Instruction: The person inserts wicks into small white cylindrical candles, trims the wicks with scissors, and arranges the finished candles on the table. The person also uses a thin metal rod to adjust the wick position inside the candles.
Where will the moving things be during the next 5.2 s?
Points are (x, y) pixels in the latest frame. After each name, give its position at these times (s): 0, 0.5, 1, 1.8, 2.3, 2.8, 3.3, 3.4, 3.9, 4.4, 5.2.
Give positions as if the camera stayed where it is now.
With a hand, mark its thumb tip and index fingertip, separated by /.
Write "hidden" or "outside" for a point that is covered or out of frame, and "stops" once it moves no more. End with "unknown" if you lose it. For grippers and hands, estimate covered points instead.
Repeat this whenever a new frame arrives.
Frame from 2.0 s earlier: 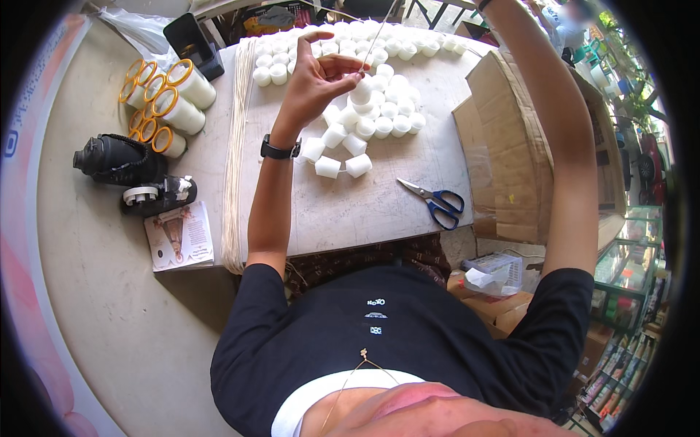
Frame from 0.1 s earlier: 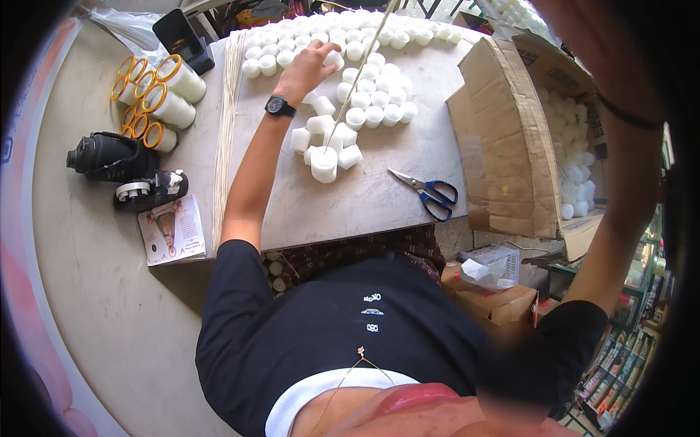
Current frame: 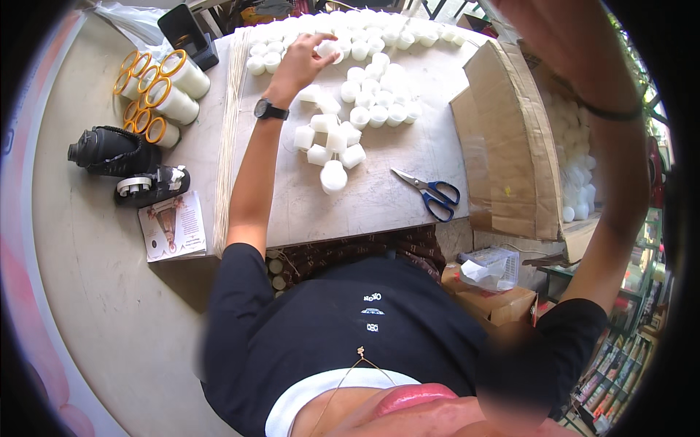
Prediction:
small white cylindrical candle: (334, 177) (367, 171) stops
small white cylindrical candle: (327, 49) (333, 14) (333, 24) (345, 26) (361, 33) (361, 31) (368, 35) (369, 37) (358, 30) (339, 28) (334, 29)
long cream wick string: (372, 87) (411, 90) (417, 97) (415, 93) (406, 96) (403, 95) (404, 98) (402, 100) (401, 97) (402, 99) (408, 92)
left hand: (339, 55)/(339, 40) (300, 13)/(329, 4) (295, 20)/(320, 0) (315, 27)/(326, 1) (338, 36)/(344, 6) (343, 38)/(341, 7) (353, 43)/(348, 8) (355, 45)/(349, 9) (346, 39)/(336, 6) (317, 29)/(323, 4) (345, 45)/(339, 5)
right hand: outside (403, 19)/(399, 11) (418, 25)/(415, 6) (411, 30)/(410, 13) (399, 41)/(401, 24) (405, 36)/(411, 25) (406, 41)/(407, 28) (406, 42)/(407, 31) (406, 35)/(409, 23) (408, 37)/(409, 20) (409, 35)/(403, 15)

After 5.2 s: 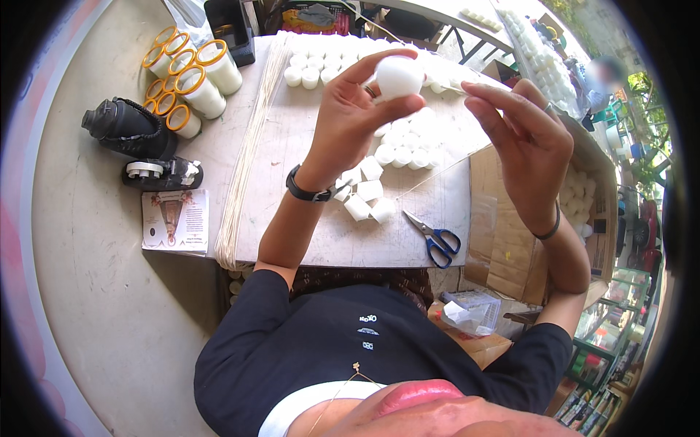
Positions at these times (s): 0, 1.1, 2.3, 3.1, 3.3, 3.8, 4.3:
small white cylindrical candle: (399, 78) (420, 100) (418, 99) (420, 102) (402, 88) (383, 71) (407, 77)
long cream wick string: (454, 164) (451, 174) (445, 168) (441, 154) (451, 164) (448, 171) (452, 172)
left hand: (408, 101)/(407, 52) (433, 127)/(437, 75) (432, 125)/(436, 73) (430, 124)/(436, 74) (410, 108)/(411, 63) (400, 94)/(382, 41) (387, 73)/(414, 57)
right hand: (469, 109)/(471, 90) (458, 118)/(461, 104) (458, 117)/(466, 105) (462, 117)/(469, 111) (465, 106)/(472, 98) stops

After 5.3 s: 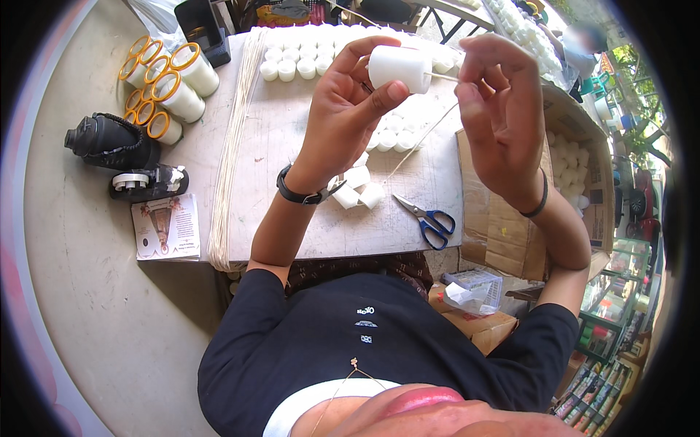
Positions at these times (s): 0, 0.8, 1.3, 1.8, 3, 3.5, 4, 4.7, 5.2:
small white cylindrical candle: (399, 69) (397, 70) (425, 88) (400, 144) (382, 176) (398, 194) (379, 174) (389, 173) (384, 168)
long cream wick string: (431, 130) (392, 151) (390, 166) (425, 101) (377, 145) (373, 164) (377, 134) (389, 147) (391, 139)
left hand: (404, 87)/(392, 39) (408, 92)/(379, 45) (435, 109)/(413, 66) (403, 151)/(412, 124) (355, 136)/(364, 140) (371, 162)/(379, 159) (368, 156)/(370, 146) (385, 152)/(383, 144) (384, 149)/(381, 139)
right hand: (455, 91)/(461, 44) (425, 97)/(424, 47) (440, 64)/(436, 54) (458, 88)/(463, 78) (418, 169)/(424, 171) (396, 173)/(384, 168) (407, 119)/(395, 115) (394, 153)/(393, 145) (397, 122)/(386, 132)

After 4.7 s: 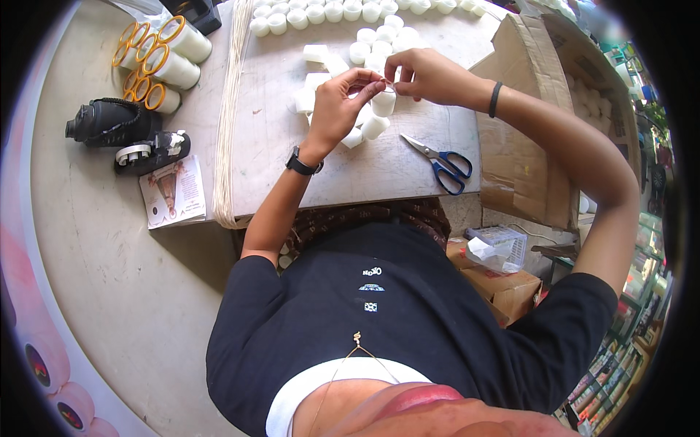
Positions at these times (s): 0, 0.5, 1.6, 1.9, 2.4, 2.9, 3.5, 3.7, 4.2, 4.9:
small white cylindrical candle: (360, 52) (360, 52) (360, 52) (360, 52) (360, 52) (360, 52) (360, 51) (354, 38) outside (336, 22)
long cream wick string: (388, 83) (388, 73) (410, 51) (403, 48) (403, 48) (404, 48) (428, 43) (442, 33) (415, 46) (406, 38)
left hand: (384, 87)/(382, 81) (382, 85)/(380, 76) (389, 98)/(392, 95) (381, 97)/(385, 87) (380, 94)/(383, 84) (385, 94)/(384, 84) (358, 64)/(366, 46) (362, 52)/(359, 31) (325, 12)/(352, 3) (339, 28)/(343, 8)
right hand: (394, 88)/(393, 81) (387, 51)/(381, 65) outside outside outside outside outside outside outside (390, 2)/outside

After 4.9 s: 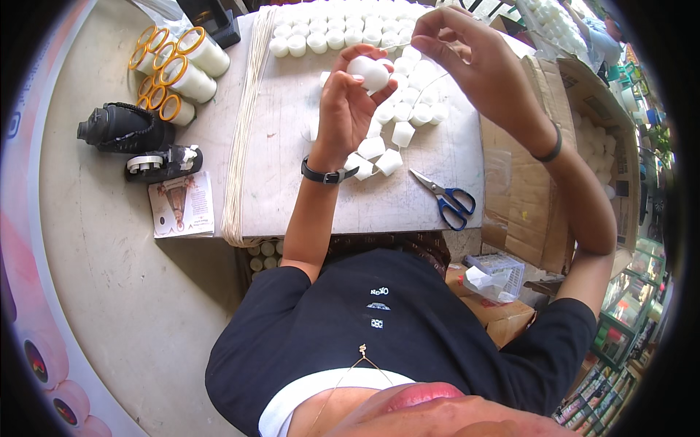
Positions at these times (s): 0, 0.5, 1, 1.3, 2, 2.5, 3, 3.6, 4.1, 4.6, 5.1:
blue-handled scissors: (446, 198) (446, 198) (445, 195) (446, 198) (435, 201) (439, 207) (458, 185) (474, 190) stops
small white cylindrical candle: (367, 74) (368, 100) (378, 126) (381, 128) (407, 146) (413, 139) (418, 132) (419, 142) (390, 121) (380, 75) (341, 75)
long cream wick string: (429, 85) (394, 70) (418, 106) (422, 103) (432, 110) (442, 137) (449, 124) (441, 120) (414, 100) (422, 56) (395, 56)
left hand: (363, 66)/(368, 43) (385, 82)/(392, 72) (414, 122)/(407, 112) (414, 118)/(413, 112) (428, 137)/(430, 127) (432, 147)/(439, 138) (441, 135)/(442, 126) (438, 135)/(437, 132) (411, 105)/(409, 100) (415, 59)/(411, 49) (392, 59)/(379, 48)
right hand: (417, 47)/(418, 35) (478, 156)/(476, 114) (447, 214)/(451, 190) (451, 215)/(455, 185) (411, 222)/(428, 169) (425, 214)/(432, 177) (452, 190)/(470, 173) (431, 152)/(439, 131) (413, 117)/(420, 105) (422, 71)/(424, 48) (399, 68)/(398, 53)

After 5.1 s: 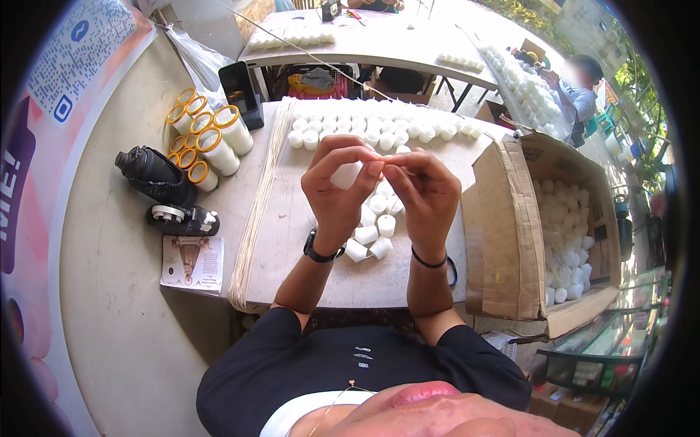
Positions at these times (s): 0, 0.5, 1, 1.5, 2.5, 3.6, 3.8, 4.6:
small white cylindrical candle: (348, 175) (351, 171) (344, 142) (355, 144) (369, 154) hidden hidden hidden
long cream wick string: (384, 161) (384, 161) (403, 160) (395, 163) (405, 177) (387, 200) (375, 204) (372, 204)
left hand: (382, 164)/(374, 155) (382, 161)/(371, 156) (325, 139)/(318, 120) (340, 146)/(324, 119) (361, 159)/(331, 128) (381, 184)/(390, 196) (374, 165)/(374, 179) (343, 137)/(364, 145)
right hand: (386, 170)/(386, 159) (385, 168)/(387, 158) (388, 160)/(394, 150) (375, 162)/(382, 152) (385, 167)/(402, 153) (370, 220)/(372, 206) (372, 217)/(370, 211) (364, 218)/(358, 210)

